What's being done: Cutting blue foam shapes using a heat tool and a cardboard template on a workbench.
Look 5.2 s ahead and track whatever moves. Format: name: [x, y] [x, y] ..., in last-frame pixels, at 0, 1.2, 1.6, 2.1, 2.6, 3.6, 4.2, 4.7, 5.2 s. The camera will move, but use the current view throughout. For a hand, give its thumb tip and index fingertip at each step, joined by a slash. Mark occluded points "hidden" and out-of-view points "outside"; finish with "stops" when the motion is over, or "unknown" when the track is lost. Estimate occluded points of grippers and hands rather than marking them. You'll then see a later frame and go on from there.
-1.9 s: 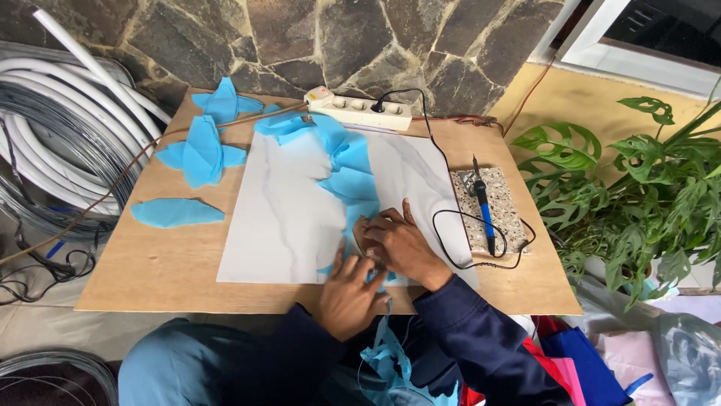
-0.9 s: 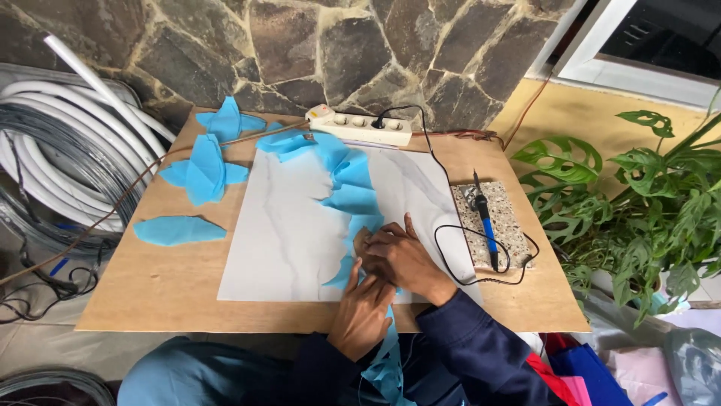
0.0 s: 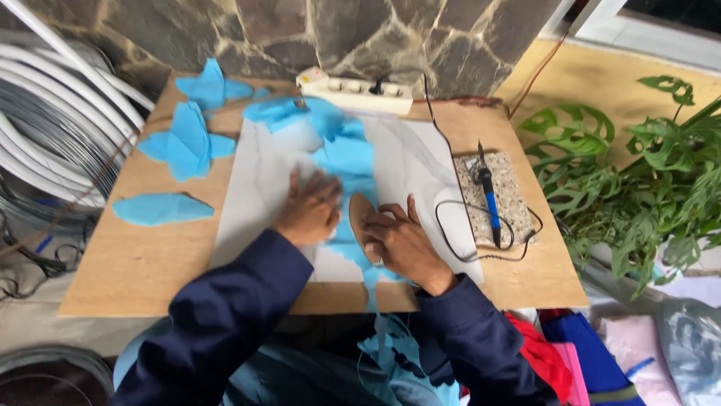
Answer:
leaf-shaped cardboard template: [365, 227] [362, 227] [369, 224] [367, 225] [443, 204] [421, 354] [427, 335] [443, 347] [461, 339]
ragged blue foam sheet: [347, 165] [328, 161] [327, 165] [326, 165] [330, 169] [330, 171] [330, 171] [330, 171] [338, 196]
blue foam petal cutout: hidden hidden hidden hidden [451, 170] [226, 198] [157, 194] [162, 212] [162, 212]
left hand: [339, 212]/[341, 192] [352, 245]/[357, 229] [350, 247]/[356, 231] [353, 250]/[344, 200] [348, 232]/[350, 214] [212, 182]/[205, 203] [154, 190]/[118, 179] [224, 197]/[194, 167] [353, 309]/[344, 286]
right hand: [367, 249]/[365, 232] [345, 181]/[339, 164] [374, 209]/[385, 204] [360, 223]/[380, 206] [445, 206]/[453, 202] [423, 382]/[426, 362] [425, 343]/[427, 337] [444, 357]/[444, 343] [470, 347]/[463, 335]

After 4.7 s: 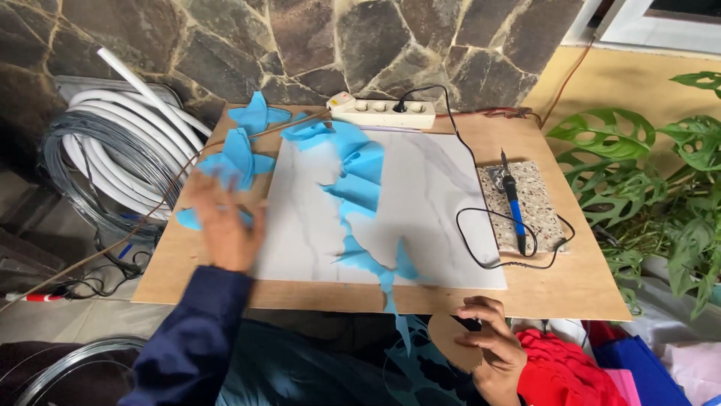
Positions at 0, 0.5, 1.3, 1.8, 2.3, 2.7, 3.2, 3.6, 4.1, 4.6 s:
leaf-shaped cardboard template: [456, 342] [472, 332] [392, 300] [385, 295] [375, 305] [459, 291] [382, 291] [400, 294] [439, 312] [377, 228]
ragged blue foam sheet: [358, 180] [361, 201] [368, 194] [374, 192] [380, 198] [374, 200] [365, 189] [364, 194] [370, 193] [369, 182]
left hand: [262, 200]/[238, 175] [374, 305]/[367, 284] [341, 196]/[335, 178] [317, 154]/[322, 156] [386, 225]/[390, 197] [382, 220]/[383, 192] [343, 237]/[354, 224] [360, 255]/[370, 233] [368, 247]/[378, 221] [373, 274]/[369, 207]
right hand: [457, 352]/[457, 338] [480, 340]/[474, 329] [398, 296]/[399, 287] [391, 289]/[394, 287] [383, 302]/[389, 304] [475, 286]/[470, 288] [379, 274]/[389, 289] [406, 281]/[405, 284] [453, 295]/[444, 299] [381, 218]/[387, 215]

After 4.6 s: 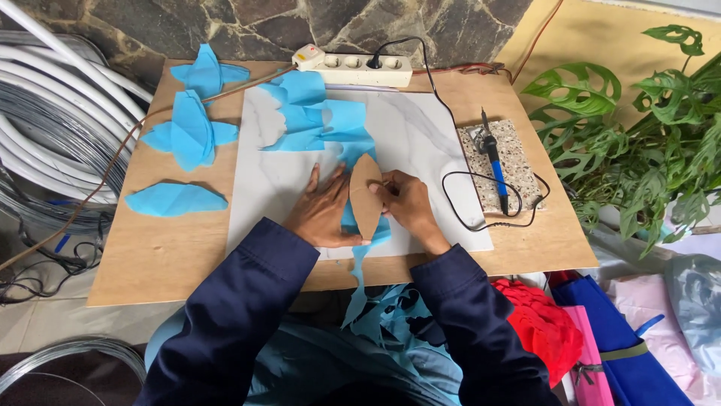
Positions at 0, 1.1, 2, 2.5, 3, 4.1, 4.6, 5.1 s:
left hand: [366, 245]/[356, 176] [362, 213]/[363, 184] [357, 212]/[364, 182] [358, 215]/[361, 184] [357, 208]/[355, 173] [348, 201]/[356, 166] [350, 198]/[360, 179] [351, 205]/[360, 178]
right hand: [371, 187]/[375, 183] [376, 240]/[382, 232] [388, 338]/[371, 325] [359, 236]/[354, 216] [359, 236]/[359, 223] [361, 237]/[361, 224] [390, 221]/[379, 207] [377, 238]/[369, 226]

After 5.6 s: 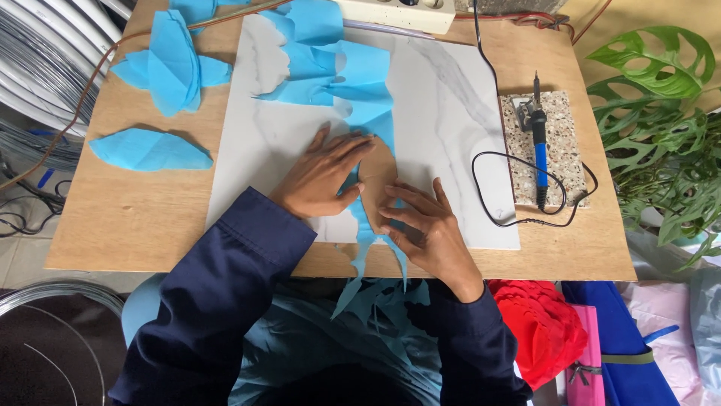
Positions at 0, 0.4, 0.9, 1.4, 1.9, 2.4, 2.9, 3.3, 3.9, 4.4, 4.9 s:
left hand: [360, 186]/[377, 144] [358, 186]/[375, 141] [357, 185]/[373, 141] [360, 186]/[373, 152] [361, 185]/[373, 150] [360, 187]/[380, 142] [367, 199]/[366, 189] [367, 201]/[375, 175] [372, 213]/[368, 184] [371, 214]/[369, 179] [368, 217]/[375, 182]
right hand: [383, 229]/[379, 214] [380, 229]/[377, 212] [380, 228]/[374, 206] [379, 223]/[374, 201] [380, 224]/[375, 202] [380, 224]/[375, 202] [379, 227]/[375, 206] [378, 228]/[374, 207] [379, 224]/[379, 203] [389, 265]/[383, 244] [593, 194]/[591, 203]

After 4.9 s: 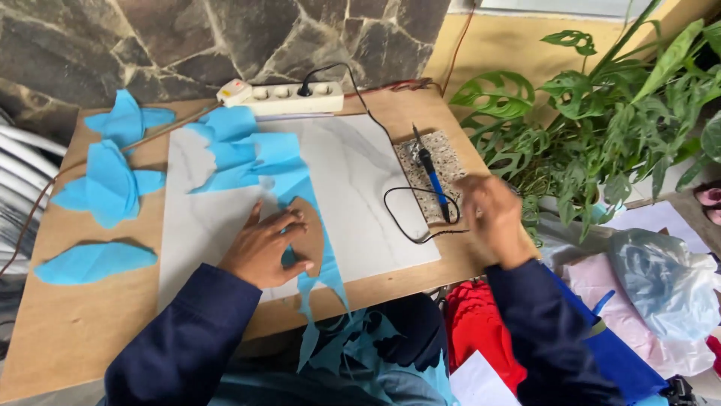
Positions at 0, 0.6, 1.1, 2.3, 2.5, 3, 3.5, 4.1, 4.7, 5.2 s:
blue-handled soldering iron: [431, 171] [432, 171] [431, 189] [351, 204] [349, 204] [348, 209] [354, 218] [357, 240] [355, 265] [351, 290]
right hand: [458, 196]/[462, 203] [433, 175]/[437, 177] [426, 201]/[417, 200] [334, 205]/[340, 197] [333, 205]/[339, 199] [332, 209]/[333, 205] [339, 219]/[339, 214] [340, 240]/[340, 241] [335, 270]/[333, 265] [328, 292]/[324, 285]

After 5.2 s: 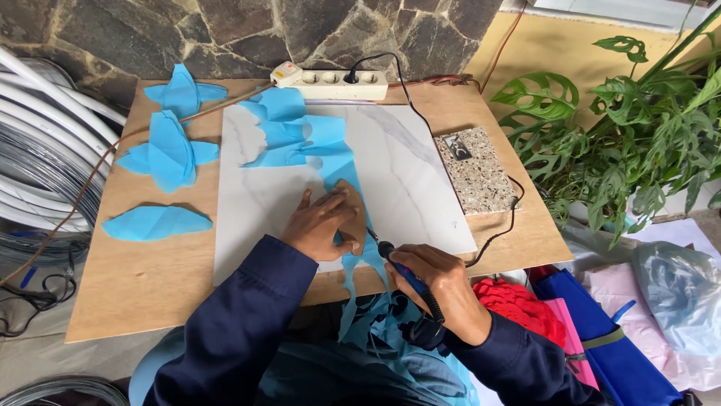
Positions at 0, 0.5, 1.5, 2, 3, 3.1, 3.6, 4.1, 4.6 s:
blue-handled soldering iron: [403, 268] [394, 283] [394, 299] [414, 210] [397, 195] [400, 200] [403, 219] [405, 247] [402, 271]
right hand: [390, 267]/[386, 260] [381, 285]/[381, 271] [382, 302]/[379, 288] [401, 208]/[402, 201] [385, 194]/[388, 189] [388, 199]/[390, 195] [390, 216]/[391, 215] [389, 245]/[389, 240] [386, 266]/[385, 260]

